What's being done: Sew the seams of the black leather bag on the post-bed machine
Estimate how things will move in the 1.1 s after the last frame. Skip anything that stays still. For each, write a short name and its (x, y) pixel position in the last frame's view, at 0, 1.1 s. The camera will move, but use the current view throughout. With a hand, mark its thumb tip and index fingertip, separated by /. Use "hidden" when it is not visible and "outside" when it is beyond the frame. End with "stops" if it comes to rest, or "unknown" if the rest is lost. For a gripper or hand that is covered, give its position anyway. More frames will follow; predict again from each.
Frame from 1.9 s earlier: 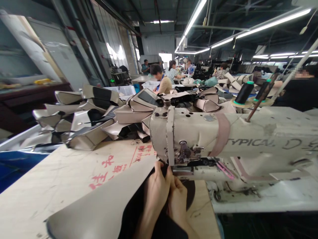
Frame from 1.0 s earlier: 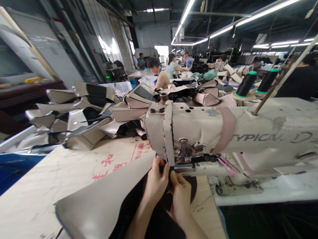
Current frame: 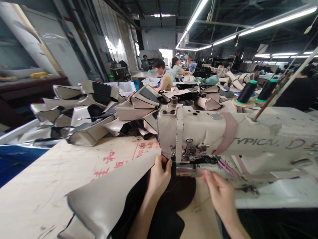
right hand: (208, 174)/(205, 174) (280, 187)/(287, 172)

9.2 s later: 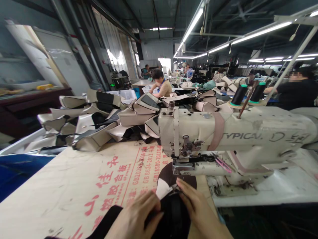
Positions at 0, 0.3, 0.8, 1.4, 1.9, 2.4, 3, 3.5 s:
black leather bag with beige lining: (161, 222) (158, 213) (170, 198) (133, 218) (143, 217) (146, 216) (139, 226) (134, 222)
left hand: (157, 207)/(161, 204) (156, 195)/(173, 183) (171, 168)/(171, 173) (161, 203)/(169, 186) (173, 211)/(176, 202) (175, 187)/(166, 198) (172, 187)/(172, 193) (168, 196)/(179, 189)
right hand: (182, 198)/(175, 184) (180, 195)/(174, 182) (186, 192)/(179, 179) (182, 192)/(175, 181) (184, 204)/(174, 203) (184, 200)/(181, 203) (184, 197)/(177, 196) (183, 189)/(176, 187)

